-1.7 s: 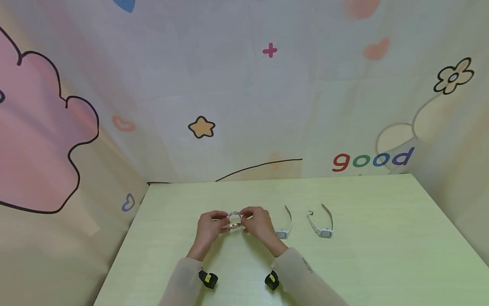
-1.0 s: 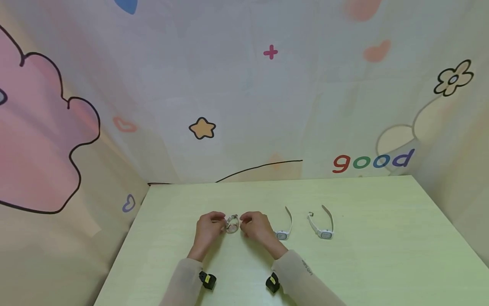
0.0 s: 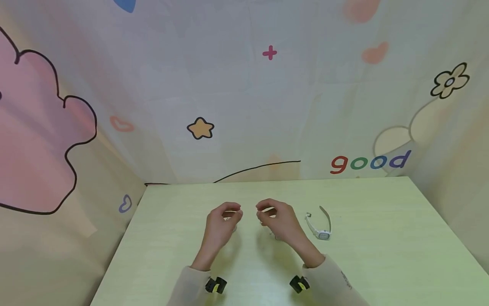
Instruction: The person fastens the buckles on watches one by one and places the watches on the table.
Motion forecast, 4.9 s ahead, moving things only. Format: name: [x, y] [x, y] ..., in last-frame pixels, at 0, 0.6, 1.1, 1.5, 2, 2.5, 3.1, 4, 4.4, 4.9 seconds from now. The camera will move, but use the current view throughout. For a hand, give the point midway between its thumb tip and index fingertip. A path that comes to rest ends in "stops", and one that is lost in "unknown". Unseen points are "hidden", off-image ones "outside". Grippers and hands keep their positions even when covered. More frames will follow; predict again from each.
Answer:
white strap wristwatch: [274, 235] [274, 235] [274, 235] [274, 235] [280, 236] [281, 237] [279, 233] [278, 219] [273, 216] [277, 218]
left hand: [245, 206] [256, 204] [260, 208] [261, 210] [264, 212] [265, 213] [265, 202] [267, 198] [266, 195] [263, 193]
right hand: [259, 207] [281, 203] [289, 206] [289, 211] [289, 213] [290, 217] [289, 209] [289, 199] stops

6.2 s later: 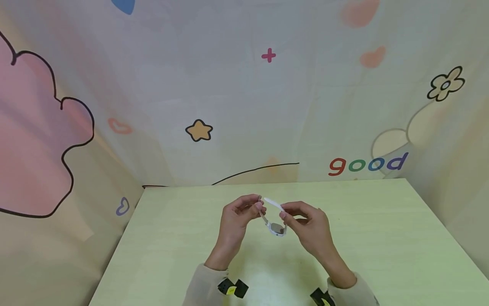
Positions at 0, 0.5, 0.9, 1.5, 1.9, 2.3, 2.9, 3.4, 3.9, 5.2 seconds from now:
white strap wristwatch: [277, 228] [275, 229] [274, 231] [269, 231] [265, 231] [268, 230] [267, 230] [268, 229] [270, 230] [268, 222]
left hand: [264, 198] [266, 201] [268, 203] [267, 203] [266, 202] [268, 204] [269, 205] [271, 208] [273, 210] [274, 213]
right hand: [281, 207] [278, 209] [276, 210] [275, 214] [273, 218] [274, 216] [273, 216] [273, 217] [274, 216] [280, 212]

